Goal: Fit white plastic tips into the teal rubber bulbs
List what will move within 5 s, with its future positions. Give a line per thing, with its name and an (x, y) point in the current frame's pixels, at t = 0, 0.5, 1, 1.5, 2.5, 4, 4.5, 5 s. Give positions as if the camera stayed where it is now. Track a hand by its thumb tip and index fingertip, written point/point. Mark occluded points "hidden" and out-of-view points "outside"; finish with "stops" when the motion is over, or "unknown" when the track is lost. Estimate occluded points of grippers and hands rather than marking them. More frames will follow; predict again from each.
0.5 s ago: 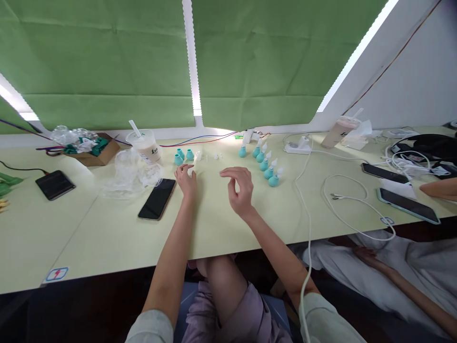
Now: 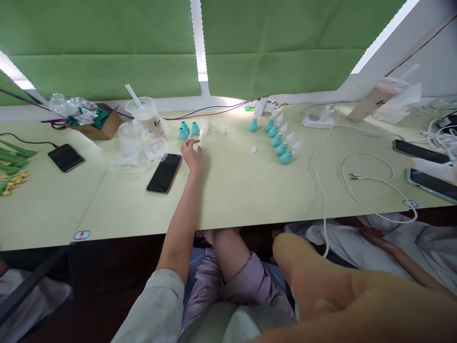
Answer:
translucent white nozzle tip: (196, 146) (196, 146) (196, 144) (197, 145) (223, 151) (221, 151) (216, 153) (217, 151)
small clear plastic insert: (224, 131) (224, 131) (224, 131) (215, 136) (229, 152) (226, 152) (220, 154) (220, 152)
left hand: (197, 148)/(199, 142) (197, 150)/(194, 140) (198, 150)/(193, 140) (199, 151)/(196, 142) (226, 152)/(227, 146) (226, 151)/(225, 144) (223, 152)/(220, 145) (222, 152)/(221, 143)

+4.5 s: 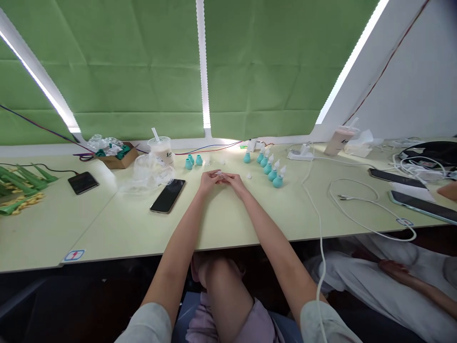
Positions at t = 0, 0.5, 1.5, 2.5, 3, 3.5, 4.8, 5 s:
white plastic cap: (248, 176) (248, 176) (248, 176) (249, 175) (229, 171) (227, 173) stops
right hand: (222, 174)/(219, 175) (222, 175)/(221, 171) (224, 174)/(222, 172) (248, 175)/(247, 173) (229, 171)/(229, 169) (227, 173)/(228, 172) (224, 180)/(226, 179) (224, 179)/(223, 175)

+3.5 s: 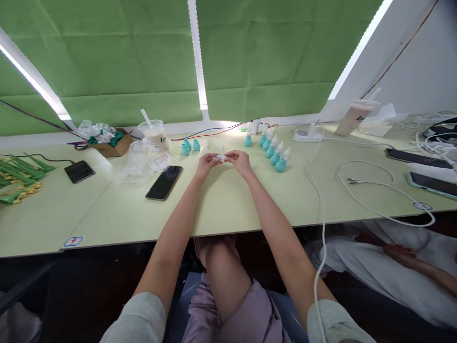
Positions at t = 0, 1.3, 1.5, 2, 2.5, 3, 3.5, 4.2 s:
translucent white nozzle tip: (217, 158) (218, 163) (221, 163) (221, 160) (222, 157) (228, 158) (229, 157) (229, 163)
teal rubber bulb: (185, 151) (185, 151) (185, 151) (184, 149) (196, 147) (215, 164) stops
left hand: (221, 158)/(218, 156) (221, 163)/(217, 163) (220, 159)/(217, 159) (190, 147)/(181, 142) (203, 150)/(197, 147) (223, 166)/(220, 164) (223, 165)/(219, 165) (221, 169)/(220, 166)

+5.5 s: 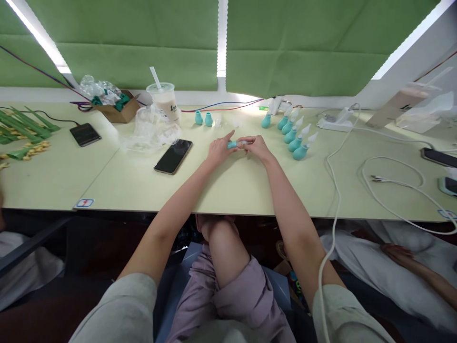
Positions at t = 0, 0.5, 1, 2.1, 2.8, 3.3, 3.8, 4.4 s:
white plastic cap: (239, 144) (240, 144) (238, 134) (250, 126) (264, 122) (263, 125) (269, 109) (269, 118)
translucent white nozzle tip: (243, 143) (245, 143) (244, 129) (253, 120) (268, 116) (266, 119) (272, 102) (272, 110)
teal rubber bulb: (231, 146) (233, 145) (230, 138) (249, 133) (260, 129) (259, 132) (266, 117) (266, 125)
translucent white nozzle tip: (214, 125) (214, 125) (214, 125) (212, 122) (208, 129) stops
left hand: (238, 148)/(234, 134) (236, 148)/(235, 145) (235, 138)/(234, 134) (207, 125)/(213, 127) (204, 126)/(211, 129) stops
right hand: (236, 146)/(236, 143) (237, 145)/(237, 142) (237, 137)/(240, 123) (242, 133)/(250, 134) (254, 127)/(255, 129) (253, 130)/(257, 131) (263, 122)/(268, 117) (263, 127)/(271, 125)

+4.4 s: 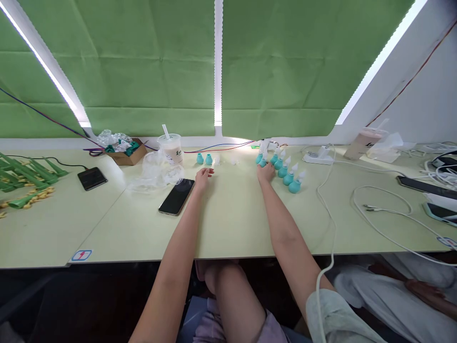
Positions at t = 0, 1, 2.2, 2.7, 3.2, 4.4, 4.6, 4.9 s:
translucent white nozzle tip: (211, 171) (213, 174) (214, 175) (231, 175) (234, 175) (234, 180) stops
small white plastic insert: (234, 163) (234, 163) (234, 163) (236, 174) (239, 176) stops
left hand: (209, 169)/(214, 171) (212, 170)/(216, 173) (212, 172)/(216, 174) (236, 176)/(235, 171) (238, 176)/(238, 171) (239, 180)/(238, 179) stops
right hand: (260, 165)/(267, 163) (242, 165)/(240, 160) (234, 162)/(232, 161) (236, 172)/(234, 173) (241, 174)/(239, 175) (237, 178)/(236, 178) stops

